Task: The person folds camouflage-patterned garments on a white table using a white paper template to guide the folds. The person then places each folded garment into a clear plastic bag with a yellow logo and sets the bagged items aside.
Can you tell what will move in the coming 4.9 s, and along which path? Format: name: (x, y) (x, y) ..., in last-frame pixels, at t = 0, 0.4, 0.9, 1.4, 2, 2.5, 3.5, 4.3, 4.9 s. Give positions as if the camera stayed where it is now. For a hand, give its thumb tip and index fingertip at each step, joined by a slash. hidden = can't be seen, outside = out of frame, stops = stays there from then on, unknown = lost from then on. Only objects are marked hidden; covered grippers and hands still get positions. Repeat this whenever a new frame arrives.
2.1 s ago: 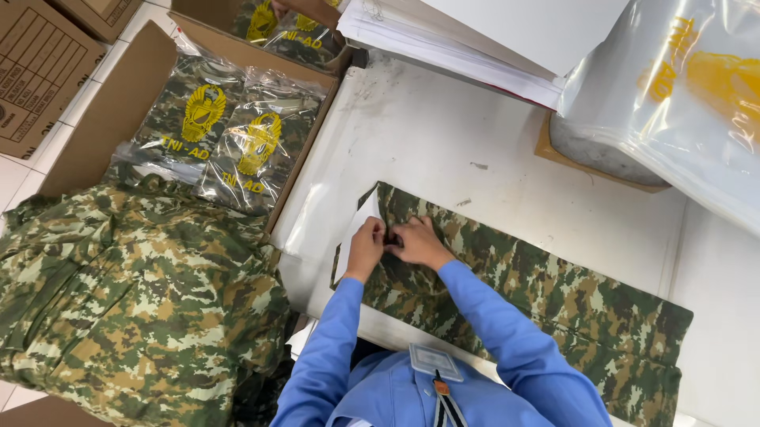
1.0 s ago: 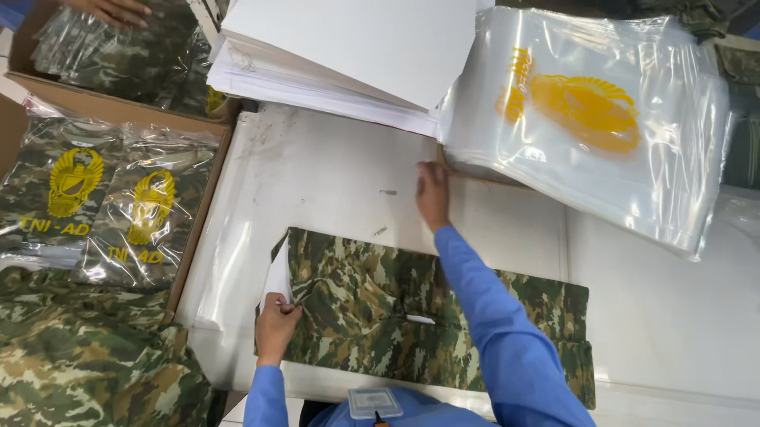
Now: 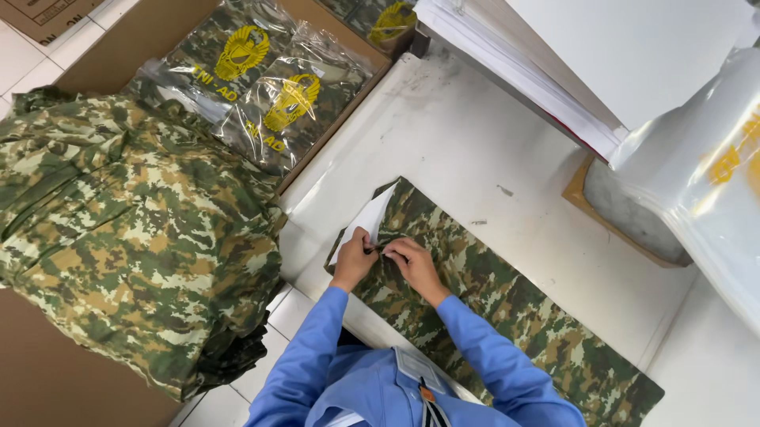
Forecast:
camouflage T-shirt: (493, 302) (478, 303) (480, 306) (484, 306) (488, 303) (485, 304) (448, 289) (374, 238) (417, 291)
white paper template: (368, 219) (349, 227) (354, 225) (363, 219) (363, 219) (363, 219) (363, 219) (315, 193) (448, 212)
small clear plastic clip: (380, 247) (361, 249) (362, 247) (375, 239) (375, 239) (375, 239) (375, 239) hidden hidden
left hand: (375, 259)/(368, 251) (373, 260)/(366, 255) (374, 256)/(366, 251) (368, 256)/(373, 242) (393, 258)/(384, 248) (371, 249)/(368, 250) (449, 307)/(444, 300) (332, 264)/(317, 253) (390, 215)/(385, 209)
right hand: (392, 261)/(384, 258) (381, 249)/(379, 251) (379, 262)/(375, 247) (392, 258)/(398, 242) (394, 242)/(396, 242) (382, 258)/(378, 246) (607, 406)/(608, 400) (447, 229)/(455, 211) (488, 260)/(491, 259)

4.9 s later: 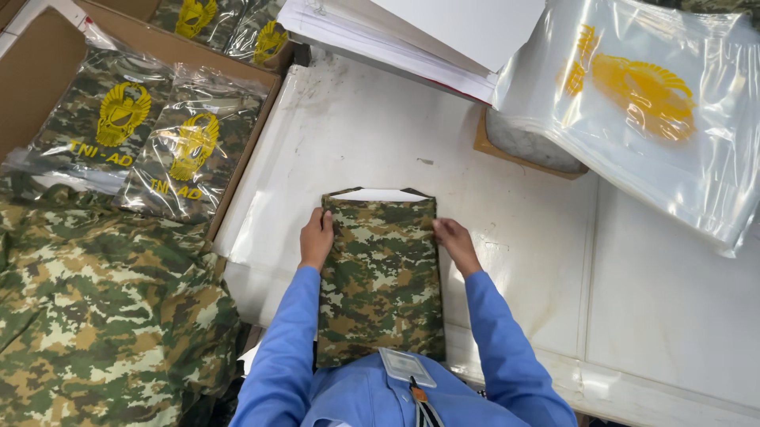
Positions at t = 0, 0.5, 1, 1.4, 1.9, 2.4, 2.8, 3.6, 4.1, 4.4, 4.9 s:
camouflage T-shirt: (380, 279) (383, 267) (412, 128) (414, 212) (441, 227) stops
white paper template: (380, 195) (377, 188) (418, 157) hidden hidden hidden hidden hidden hidden hidden hidden
clear plastic bag with yellow logo: hidden hidden hidden hidden (671, 99) (673, 105) (579, 188) (413, 236) (392, 219) (391, 218) (399, 205)
left hand: (330, 218)/(324, 215) (331, 209)/(312, 209) (325, 160)/(323, 157) (340, 295)/(352, 294) (341, 309)/(352, 304) (343, 309)/(355, 302) (405, 262)/(418, 255) (395, 246)/(386, 215) (440, 302)/(437, 272) (421, 263)/(423, 270) (425, 280)/(430, 276)
right hand: (434, 227)/(437, 226) (421, 204)/(441, 196) (485, 178)/(490, 173) (459, 298)/(449, 287) (562, 143)/(577, 116) (562, 140)/(569, 143) (458, 238)/(461, 249) (477, 272)/(490, 279) (433, 281)/(435, 277) (424, 276)/(424, 278) (465, 264)/(501, 241)

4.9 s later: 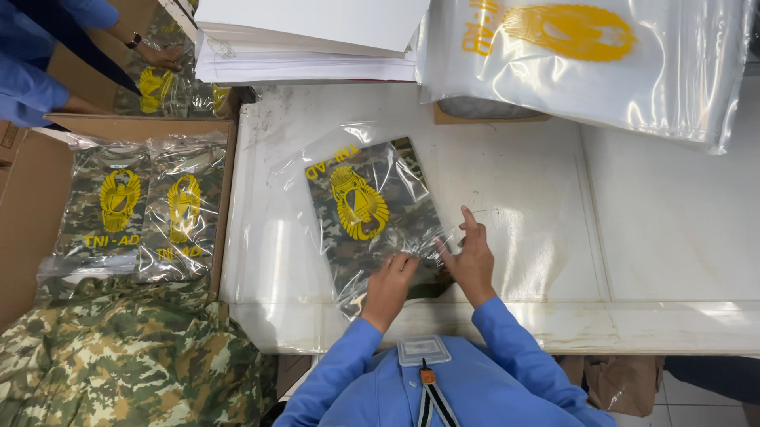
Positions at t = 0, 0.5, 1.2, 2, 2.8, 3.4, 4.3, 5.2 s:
camouflage T-shirt: (380, 223) (380, 223) (380, 223) (380, 223) (380, 223) (376, 247) (376, 249) (384, 259)
clear plastic bag with yellow logo: (362, 211) (365, 178) (339, 155) (351, 113) (360, 119) (362, 122) (334, 130) (360, 160)
left hand: (412, 274)/(415, 269) (334, 270)/(314, 254) (307, 242)/(306, 218) (322, 188)/(303, 167) (317, 200)/(310, 189) (311, 193)/(305, 181) (306, 226)/(308, 225) (322, 263)/(315, 264)
right hand: (443, 247)/(469, 215) (453, 235)/(456, 225) (417, 210)/(416, 206) (424, 166)/(430, 167) (427, 197)/(426, 196) (364, 244)/(356, 242) (336, 239)/(328, 229) (438, 242)/(444, 243)

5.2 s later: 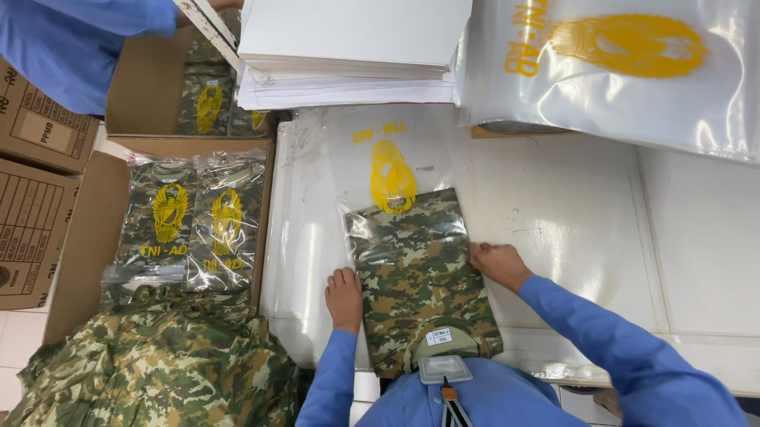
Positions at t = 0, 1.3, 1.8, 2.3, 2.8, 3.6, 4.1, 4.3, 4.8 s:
camouflage T-shirt: (418, 279) (441, 252) (378, 225) (231, 211) (223, 219) (213, 222) stops
clear plastic bag with yellow logo: (395, 184) (449, 243) (382, 210) (234, 205) (226, 219) (212, 218) stops
left hand: (356, 281)/(349, 282) (418, 311)/(410, 283) (358, 383)/(360, 358) outside outside outside outside outside (400, 375)/(445, 340)
right hand: (475, 263)/(481, 264) (548, 319)/(550, 310) (404, 263)/(407, 250) (230, 248)/(232, 238) (211, 281)/(232, 281) outside outside outside outside

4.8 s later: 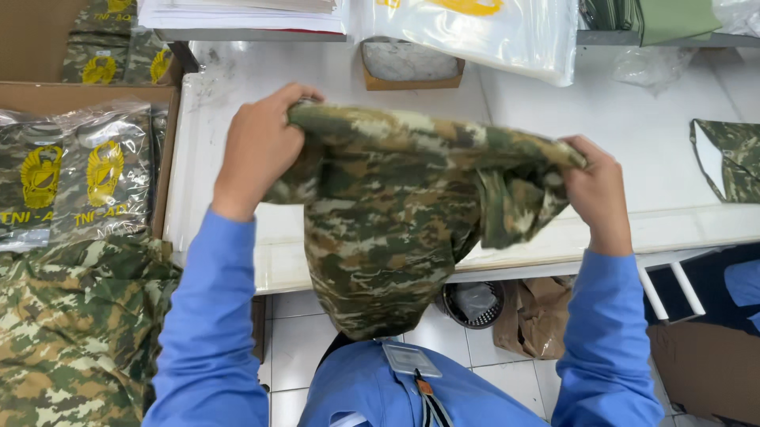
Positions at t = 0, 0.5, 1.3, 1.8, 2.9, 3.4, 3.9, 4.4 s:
camouflage T-shirt: (398, 202) (443, 133) (357, 182) (347, 191) (363, 173) stops
left hand: (291, 141)/(322, 111) (314, 94)/(340, 84) (233, 237)/(227, 238) (257, 236)/(243, 221) (258, 168)/(244, 153) (255, 169)/(242, 152) (254, 168)/(241, 154) (275, 150)/(243, 115)
right hand: (557, 164)/(548, 149) (491, 261)/(494, 235) (521, 224)/(529, 231) (454, 232)/(463, 220) (424, 132)/(427, 114) (315, 17)/outside outside (248, 151)/(238, 128)

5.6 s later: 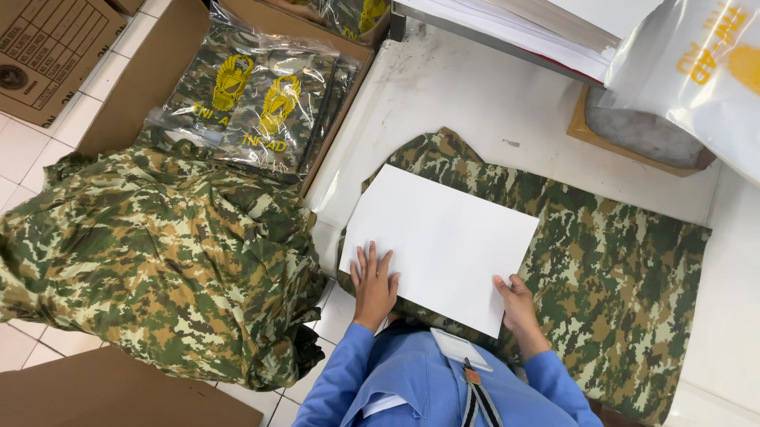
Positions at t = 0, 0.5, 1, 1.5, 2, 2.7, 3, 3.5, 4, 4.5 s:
camouflage T-shirt: (540, 267) (540, 267) (537, 265) (546, 263) (530, 285) (535, 292) (527, 297) (518, 301) (525, 321) (543, 297)
white paper template: (439, 247) (446, 239) (442, 305) stops
left hand: (399, 282)/(392, 259) (401, 280)/(395, 255) (401, 177)/(397, 173) (397, 175)/(407, 171) (376, 219)/(387, 218) (374, 234)/(385, 226) (385, 312)/(404, 304) (361, 310)/(334, 290) (364, 315)/(370, 324) (420, 232)/(425, 247)
right hand: (497, 280)/(503, 288) (501, 276)/(512, 277) (602, 244)/(609, 247) (694, 291)/(697, 277) (552, 244)/(548, 237) (633, 362)/(644, 350) (665, 420)/outside outside outside (608, 292)/(618, 280)

